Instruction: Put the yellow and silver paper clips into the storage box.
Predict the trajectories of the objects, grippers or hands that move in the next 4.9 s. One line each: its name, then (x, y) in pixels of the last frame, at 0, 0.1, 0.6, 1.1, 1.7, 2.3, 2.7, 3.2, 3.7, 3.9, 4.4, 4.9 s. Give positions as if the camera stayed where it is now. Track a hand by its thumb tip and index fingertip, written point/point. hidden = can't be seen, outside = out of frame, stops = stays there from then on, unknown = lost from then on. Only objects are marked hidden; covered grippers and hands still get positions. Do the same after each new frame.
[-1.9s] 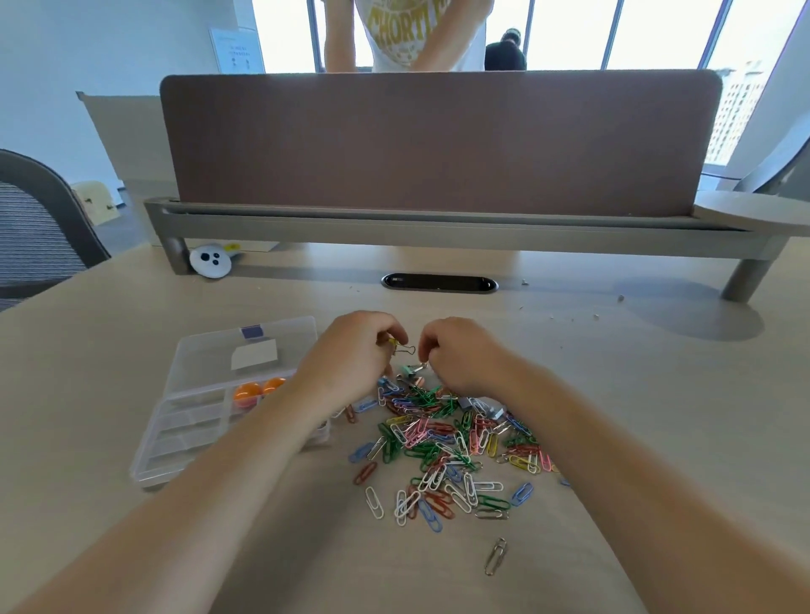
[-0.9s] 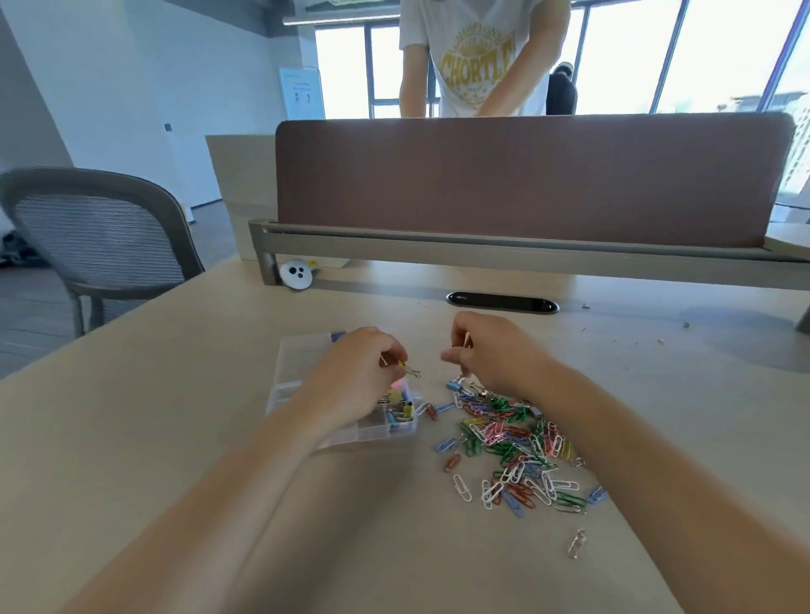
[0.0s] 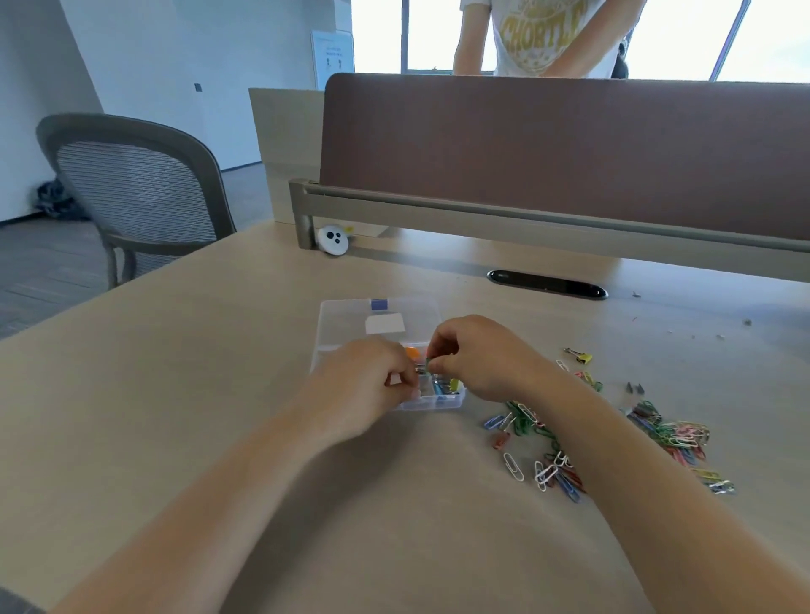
small bunch of binder clips: (427, 365) (426, 366) (422, 358) (423, 357) (404, 360) (434, 334) (434, 335) (433, 337) (409, 354) (408, 359) stops
left hand: (419, 383)/(417, 385) (417, 382)/(417, 386) (407, 380)/(413, 379) (402, 381)/(402, 396) (399, 356)/(404, 352) (403, 366)/(409, 368) (407, 373)/(409, 377) (405, 350)/(405, 356) (402, 348)/(403, 355) (402, 353)/(400, 357) (397, 356)/(401, 360) (393, 358)/(401, 369)
right hand: (426, 359)/(427, 360) (426, 361)/(427, 361) (424, 356)/(424, 357) (432, 354)/(424, 356) (409, 350)/(409, 353) (434, 333)/(417, 336) (415, 344)/(412, 343) (422, 336)/(413, 337) (418, 343)/(411, 343) (416, 356)/(412, 355) (425, 365)/(414, 365) (427, 360)/(417, 363)

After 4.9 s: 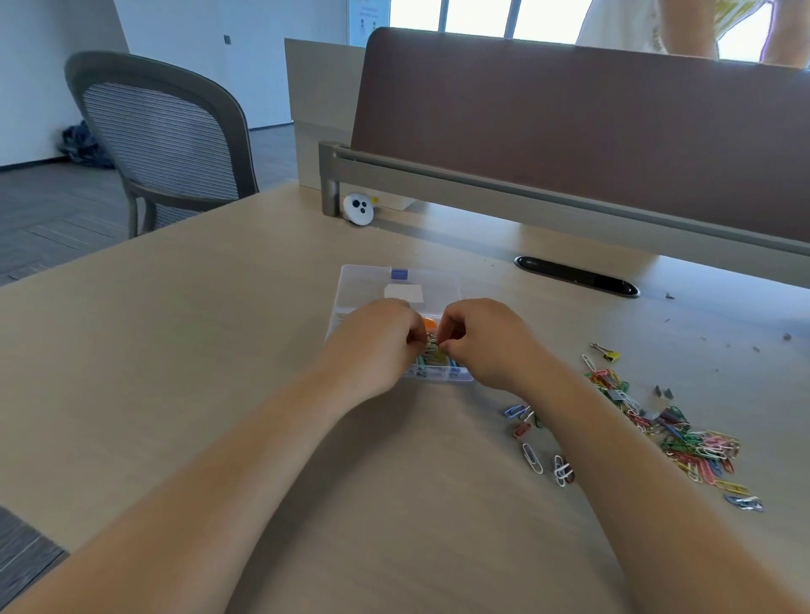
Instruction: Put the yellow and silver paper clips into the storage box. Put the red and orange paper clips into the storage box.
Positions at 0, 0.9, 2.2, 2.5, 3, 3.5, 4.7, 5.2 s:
yellow binder clip: (607, 353) (607, 353) (607, 354) (655, 356) (629, 362) (602, 367) hidden hidden
left hand: (417, 336)/(424, 347) (430, 339)/(427, 348) (626, 351)/(629, 354) (666, 378)/(670, 381) (678, 411)/(670, 401) (532, 366)/(559, 348) (537, 358)/(555, 357) (543, 361)/(539, 358)
right hand: (450, 341)/(440, 344) (446, 345)/(440, 354) (620, 359)/(622, 360) (680, 369)/(666, 367) (725, 410)/(695, 409) (620, 372)/(595, 368) (561, 364)/(597, 370) (559, 368)/(580, 377)

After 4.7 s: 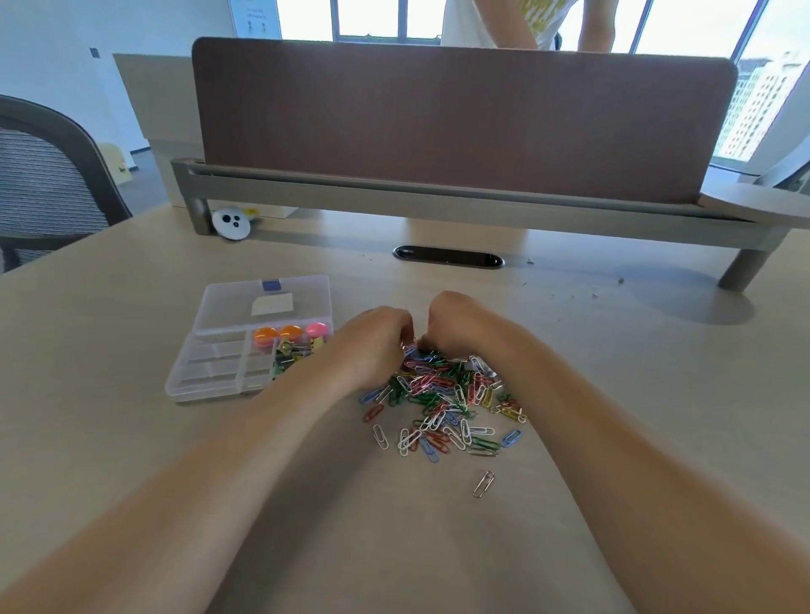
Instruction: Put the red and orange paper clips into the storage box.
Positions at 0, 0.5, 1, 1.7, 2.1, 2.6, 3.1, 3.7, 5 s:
yellow binder clip: hidden hidden (424, 335) (328, 301) (273, 304) (270, 314) (274, 315) (249, 336) hidden
blue binder clip: hidden hidden (403, 337) (258, 327) (220, 352) hidden hidden hidden hidden
left hand: (393, 342)/(411, 338) (401, 344)/(399, 342) (390, 332)/(401, 322) (275, 332)/(272, 333) (243, 358)/(241, 356) (256, 367)/(249, 367) (246, 369)/(247, 376) (261, 343)/(243, 339) (247, 368)/(251, 371)
right hand: (422, 343)/(447, 343) (419, 347)/(437, 351) (427, 336)/(431, 341) (332, 307)/(323, 311) (277, 306)/(268, 317) (266, 311)/(269, 322) (265, 317)/(273, 323) (249, 320)/(261, 323) (260, 329)/(265, 330)

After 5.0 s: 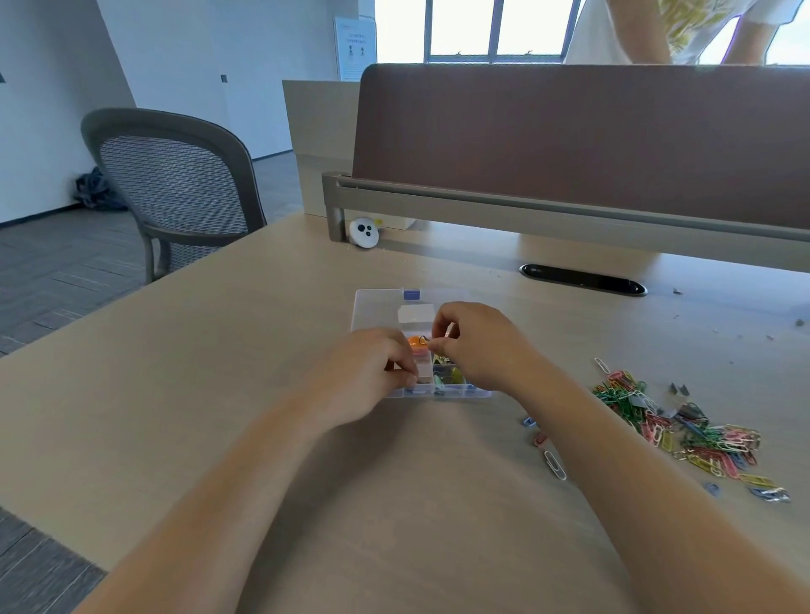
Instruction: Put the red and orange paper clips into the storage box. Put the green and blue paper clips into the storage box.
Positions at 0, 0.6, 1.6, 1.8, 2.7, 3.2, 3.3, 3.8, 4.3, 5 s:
left hand: (414, 375)/(416, 377) (406, 346)/(410, 350) (419, 362)/(409, 363) (418, 364)/(410, 365) (412, 357)/(409, 365) (494, 341)/(484, 357) (560, 355)/(549, 370) (645, 420)/(611, 384) (636, 415)/(621, 412) (645, 402)/(633, 370)
right hand: (426, 338)/(431, 340) (419, 352)/(423, 354) (433, 359)/(429, 363) (424, 356)/(425, 354) (428, 357)/(428, 361) (517, 349)/(516, 356) (577, 361)/(576, 368) (674, 427)/(678, 426) (647, 401)/(623, 392) (672, 386)/(640, 374)

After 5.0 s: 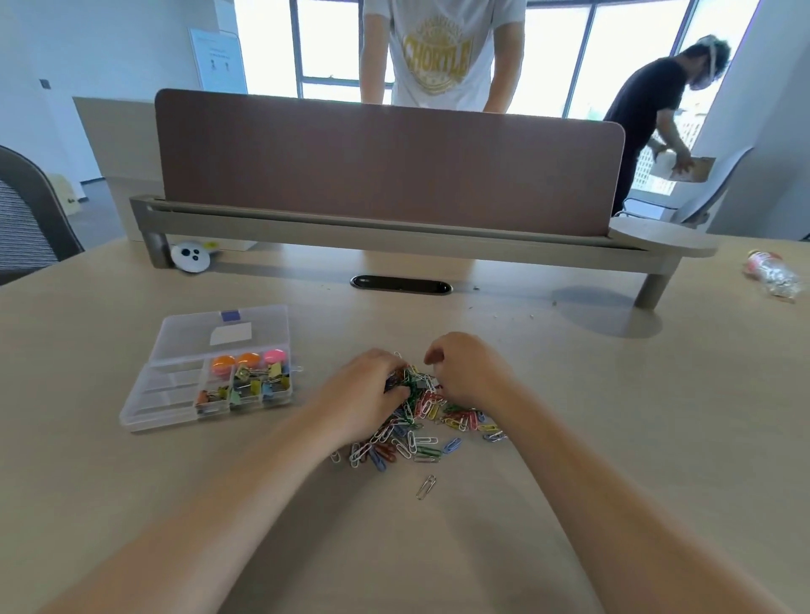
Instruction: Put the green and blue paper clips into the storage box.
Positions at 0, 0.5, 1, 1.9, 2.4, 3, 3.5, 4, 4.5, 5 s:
left hand: (412, 382)/(410, 358) (415, 368)/(421, 365) (432, 377)/(430, 372) (429, 362)/(435, 355) (430, 355)/(439, 355) (441, 352)/(462, 351) (455, 364)/(463, 360) (432, 341)/(440, 342) (364, 362)/(380, 359) (340, 364)/(372, 371)
right hand: (441, 366)/(423, 360) (442, 381)/(439, 380) (453, 370)/(452, 369) (447, 379)/(443, 373) (455, 380)/(449, 375) (490, 357)/(475, 352) (485, 353)/(472, 356) (479, 351)/(459, 358) (411, 360)/(399, 371) (393, 360)/(405, 371)

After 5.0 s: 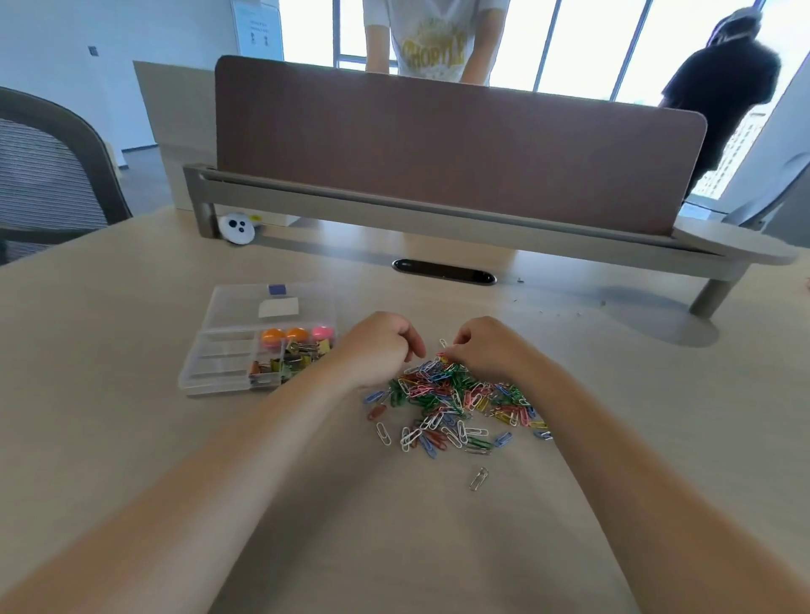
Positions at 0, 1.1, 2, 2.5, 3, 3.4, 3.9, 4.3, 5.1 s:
left hand: (392, 347)/(424, 357) (434, 344)/(437, 348) (418, 386)/(406, 374) (425, 357)/(427, 361) (396, 335)/(416, 343) (398, 340)/(417, 347) (456, 352)/(440, 360) (454, 347)/(446, 365) (448, 346)/(444, 358)
right hand: (442, 347)/(453, 359) (469, 339)/(489, 360) (457, 405)/(467, 393) (464, 357)/(476, 366) (442, 359)/(456, 359) (457, 339)/(467, 352) (457, 344)/(460, 351) (450, 344)/(449, 355) (447, 346)/(455, 354)

